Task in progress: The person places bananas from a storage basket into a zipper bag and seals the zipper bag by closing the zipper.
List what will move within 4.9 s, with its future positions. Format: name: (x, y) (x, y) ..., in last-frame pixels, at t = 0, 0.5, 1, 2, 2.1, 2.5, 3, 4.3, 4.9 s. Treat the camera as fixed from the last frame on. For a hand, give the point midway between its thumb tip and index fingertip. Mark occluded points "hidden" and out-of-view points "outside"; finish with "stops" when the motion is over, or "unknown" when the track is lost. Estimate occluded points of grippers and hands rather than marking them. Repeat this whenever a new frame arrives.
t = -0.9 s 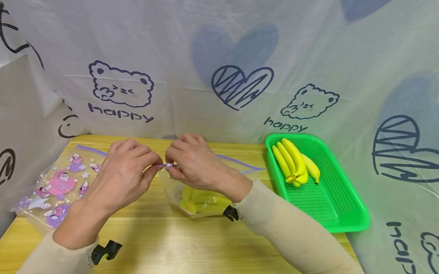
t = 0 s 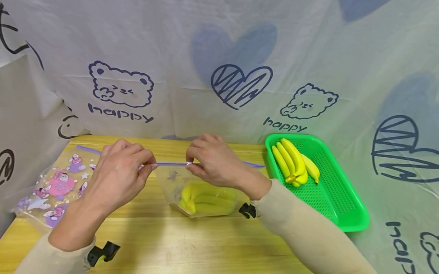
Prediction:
printed zipper bag filled with bananas: (204, 192) (200, 189) (198, 189) (196, 183) (197, 180) (198, 177) (196, 192) (196, 222) (197, 219)
left hand: (156, 165) (153, 165) (146, 166) (144, 159) (145, 156) (147, 160) (142, 196) (175, 217) (184, 213)
right hand: (189, 164) (203, 164) (224, 163) (242, 156) (243, 153) (244, 158) (243, 190) (221, 203) (209, 209)

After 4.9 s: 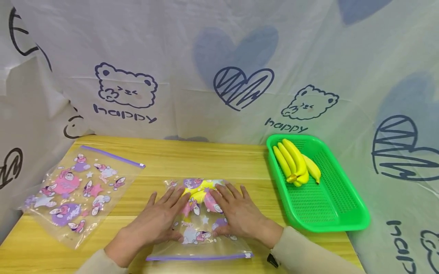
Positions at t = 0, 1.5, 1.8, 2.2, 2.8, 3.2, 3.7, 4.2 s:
printed zipper bag filled with bananas: (200, 218) (210, 180) (223, 168) (226, 167) (227, 170) (229, 163) (229, 163) hidden
left hand: (187, 212) (197, 182) (202, 180) (207, 183) (214, 183) (215, 176) (214, 174) unknown

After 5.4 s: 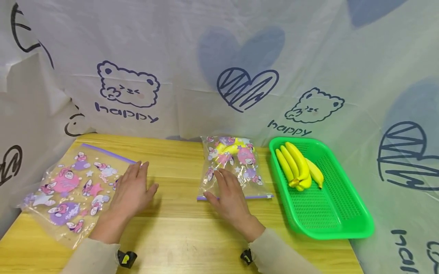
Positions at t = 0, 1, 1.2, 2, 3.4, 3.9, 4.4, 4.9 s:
clear printed zipper bag: (80, 191) (83, 190) (93, 188) (135, 198) (143, 199) (141, 198) stops
left hand: (154, 171) (131, 189) (137, 193) (165, 214) (171, 210) (182, 206) (184, 199) (184, 191)
right hand: (210, 180) (187, 196) (185, 197) (183, 197) (180, 230) (194, 200) (196, 201) (197, 197)

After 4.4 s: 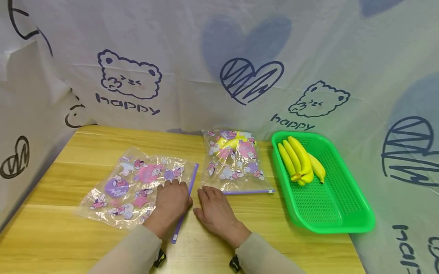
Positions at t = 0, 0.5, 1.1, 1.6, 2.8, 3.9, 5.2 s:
clear printed zipper bag: (143, 190) (144, 189) (157, 183) (167, 184) (173, 186) (178, 183) (186, 187)
left hand: (186, 193) (185, 185) (189, 176) (164, 166) (177, 165) (169, 164) (176, 170)
right hand: (197, 195) (198, 191) (196, 175) (206, 184) (208, 179) (217, 185) (230, 176)

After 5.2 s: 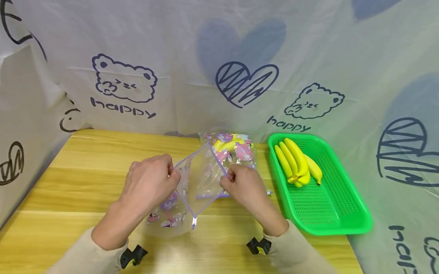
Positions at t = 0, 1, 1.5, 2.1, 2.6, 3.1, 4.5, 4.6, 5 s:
clear printed zipper bag: (182, 191) (178, 189) (175, 189) (174, 189) stops
right hand: (227, 179) (214, 179) (221, 175) (268, 159) (292, 156) (294, 162) (295, 167) stops

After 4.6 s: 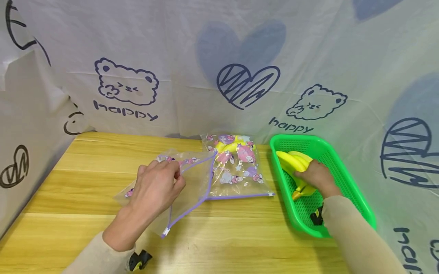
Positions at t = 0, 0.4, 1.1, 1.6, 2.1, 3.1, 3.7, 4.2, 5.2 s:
clear printed zipper bag: (173, 190) (173, 190) (172, 189) (172, 189) (172, 189) (157, 188) (157, 187) (167, 183) (178, 175)
bunch of yellow bananas: (298, 170) (298, 171) (299, 171) (302, 164) (287, 161) (226, 196) (218, 192) (212, 190) (210, 184)
right hand: (297, 169) (297, 167) (299, 165) (301, 161) (283, 157) (227, 188) (216, 181) stops

